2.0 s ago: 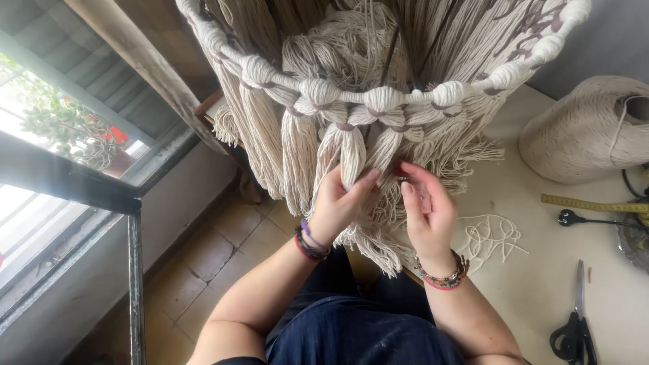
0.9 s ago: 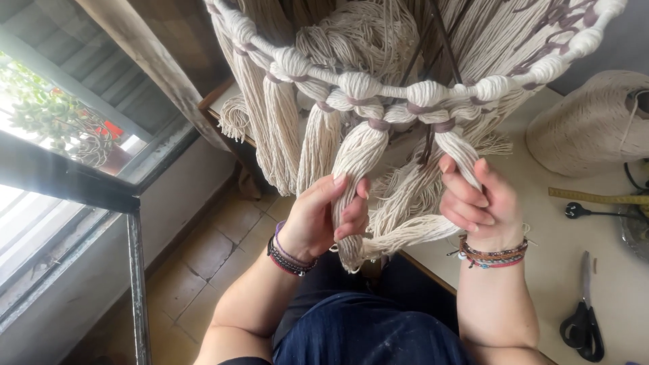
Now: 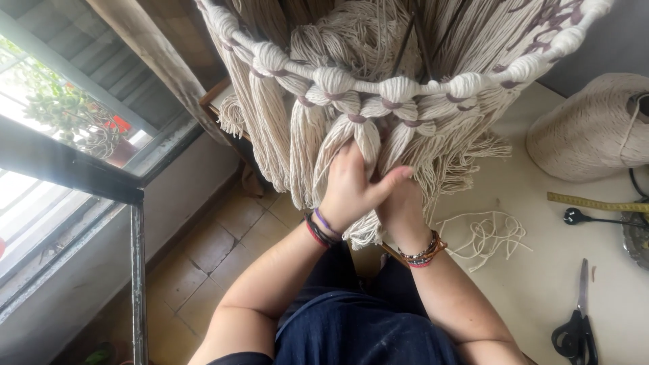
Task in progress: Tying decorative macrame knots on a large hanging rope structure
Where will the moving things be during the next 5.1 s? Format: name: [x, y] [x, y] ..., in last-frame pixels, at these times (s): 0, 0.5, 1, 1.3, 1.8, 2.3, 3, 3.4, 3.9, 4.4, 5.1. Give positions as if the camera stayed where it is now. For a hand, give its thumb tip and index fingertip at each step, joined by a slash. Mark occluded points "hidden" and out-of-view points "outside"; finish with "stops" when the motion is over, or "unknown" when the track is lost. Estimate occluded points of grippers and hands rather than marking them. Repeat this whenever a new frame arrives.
large cream macrame hanging with fringe: [380, 103] [375, 104] [376, 103] [376, 105] [362, 101] [370, 102] [375, 101] [374, 102] [379, 104] stops
short piece of cream string: hidden hidden hidden hidden [463, 217] [507, 191] [441, 173] [418, 159] [416, 158] [420, 156] [401, 170]
left hand: [411, 174]/[379, 141] [359, 172]/[365, 164] [369, 143]/[377, 163] [404, 165]/[372, 132] [391, 159]/[389, 151] [401, 162]/[391, 168] [412, 167]/[400, 175] [396, 166]/[381, 184] [366, 181]/[348, 157] [342, 157]/[342, 140] [342, 157]/[341, 161]
right hand: [377, 187]/[382, 189] [400, 141]/[390, 123] [376, 159]/[376, 179] [368, 184]/[374, 186] [462, 213]/[464, 204] [529, 182]/[533, 180] [442, 174]/[441, 171] [427, 162]/[434, 156] [428, 150]/[419, 147] [429, 153]/[433, 148] [399, 168]/[402, 137]

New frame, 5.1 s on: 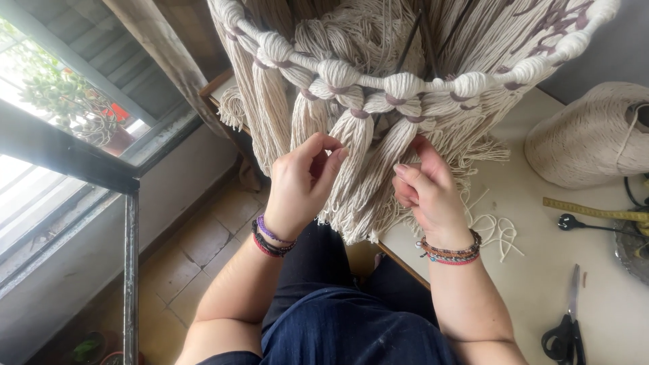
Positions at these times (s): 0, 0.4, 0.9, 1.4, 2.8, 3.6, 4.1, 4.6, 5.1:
short piece of cream string: [400, 167] [395, 170] [403, 160] [445, 136] [373, 176] [395, 153] [392, 155] [392, 149] [389, 157]
left hand: [342, 152]/[340, 156] [338, 150]/[337, 155] [341, 147]/[342, 149] [354, 141]/[366, 139] [372, 166]/[384, 179] [389, 176]/[390, 180] [397, 189]/[398, 159] [383, 180]/[400, 178] [385, 138]/[389, 134]
right hand: [398, 165]/[402, 134] [393, 168]/[395, 138] [408, 162]/[414, 139] [453, 126]/[461, 126] [401, 144]/[390, 128] [380, 162]/[380, 155] [413, 161]/[405, 174] [419, 156]/[407, 155] [399, 153]/[395, 147]

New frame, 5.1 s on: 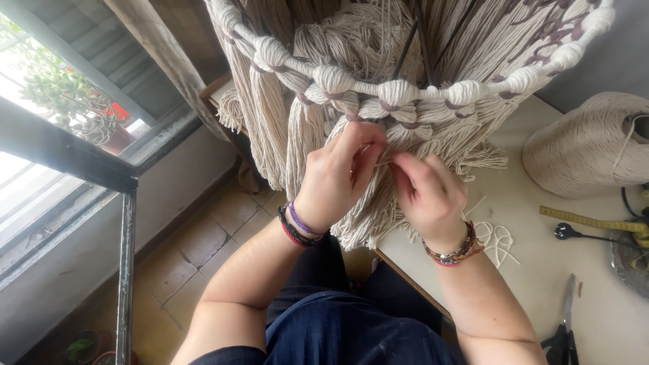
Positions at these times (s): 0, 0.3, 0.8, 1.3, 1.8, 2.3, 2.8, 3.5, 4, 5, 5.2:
short piece of cream string: [383, 162] [378, 164] [380, 169] [380, 153] [382, 148] [382, 146] [382, 148] [380, 141] [384, 147] stops
left hand: [378, 144]/[383, 140] [364, 171]/[360, 166] [363, 171]/[360, 170] [351, 152]/[358, 157] [355, 148]/[358, 156] [354, 154]/[357, 160] [349, 148]/[352, 157] [349, 146]/[350, 155] [357, 147]/[359, 155] [361, 157]/[361, 165] [358, 159]/[359, 165]
right hand: [393, 159]/[390, 153] [390, 171]/[384, 172] [394, 168]/[403, 160] [413, 158]/[404, 166] [418, 149]/[413, 155] [416, 155]/[411, 163] [417, 150]/[413, 157] [410, 147]/[406, 152] [419, 148]/[415, 153] [423, 150]/[418, 158] [423, 151]/[417, 159]

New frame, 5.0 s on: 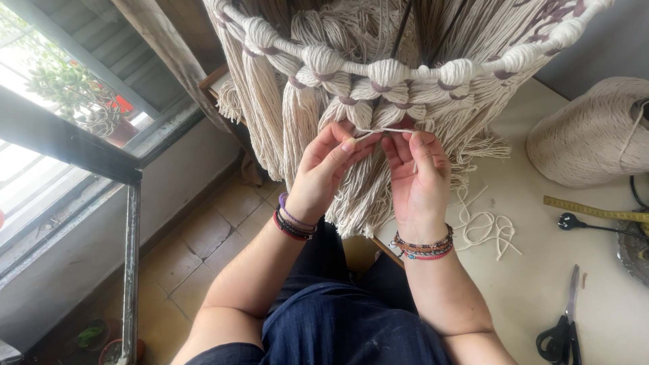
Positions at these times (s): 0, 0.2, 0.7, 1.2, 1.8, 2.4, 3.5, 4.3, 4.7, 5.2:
short piece of cream string: [377, 130] [378, 131] [378, 131] [379, 129] [379, 127] [382, 132] [376, 130] [376, 135] [384, 153] [404, 150]
left hand: [353, 140]/[353, 148] [350, 142]/[352, 149] [339, 132]/[345, 133] [335, 129]/[339, 134] [330, 128]/[333, 131] [328, 150]/[323, 161] [347, 140]/[349, 121] [348, 132]/[336, 137] [343, 157]/[338, 167] [399, 130]/[380, 145]
right hand: [416, 133]/[412, 142] [417, 134]/[411, 143] [420, 133]/[417, 135] [426, 129]/[424, 132] [434, 128]/[431, 134] [458, 128]/[455, 133] [392, 148]/[400, 147] [396, 144]/[385, 157] [400, 141]/[386, 144] [415, 149]/[398, 157]

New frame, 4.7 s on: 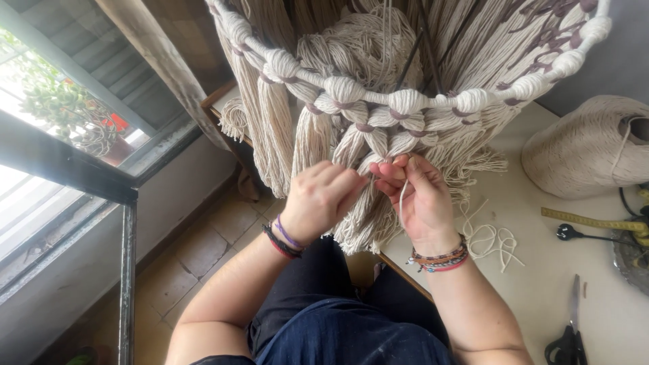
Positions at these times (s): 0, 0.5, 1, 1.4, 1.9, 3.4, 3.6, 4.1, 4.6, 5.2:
short piece of cream string: [398, 174] [418, 172] [416, 168] [409, 167] [419, 163] [404, 172] [405, 174] [404, 174] [408, 175] [409, 177]
left hand: [359, 179]/[354, 189] [425, 158]/[404, 171] [419, 170]/[412, 153] [375, 153]/[383, 145] [376, 142]/[381, 128] [378, 135]/[371, 116] [365, 134]/[360, 119] [366, 138]/[359, 119] [364, 137]/[367, 142] [367, 147]/[364, 143]
right hand: [410, 161]/[397, 164] [425, 169]/[407, 176] [418, 173]/[404, 182] [419, 174]/[402, 186] [437, 163]/[427, 179] [423, 166]/[420, 178] [424, 164]/[420, 176] [422, 167]/[417, 178] [432, 164]/[419, 175] [433, 170]/[422, 178]

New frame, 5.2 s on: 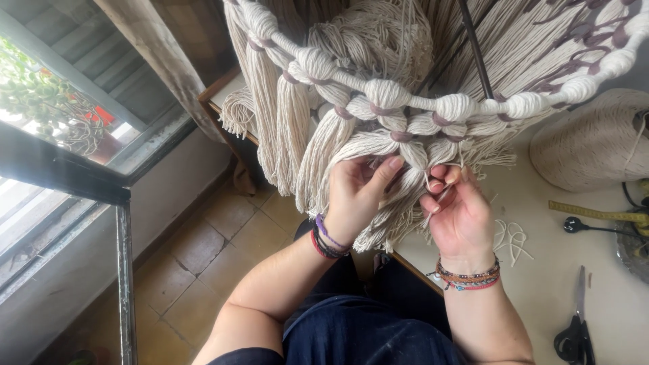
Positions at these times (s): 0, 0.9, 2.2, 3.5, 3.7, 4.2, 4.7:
short piece of cream string: [437, 180] [447, 172] [465, 176] [430, 183] [423, 181] [420, 169] [417, 174]
left hand: [402, 153]/[396, 148] [381, 161]/[353, 177] [473, 177]/[455, 172] [425, 194]/[425, 187] [410, 182]/[418, 178] [406, 168]/[399, 144] [397, 189]/[388, 174]
right hand: [463, 173]/[451, 182] [463, 177]/[444, 191] [454, 179]/[455, 178] [452, 182]/[441, 185] [442, 181]/[434, 185] [441, 160]/[432, 162] [441, 171]/[431, 173]

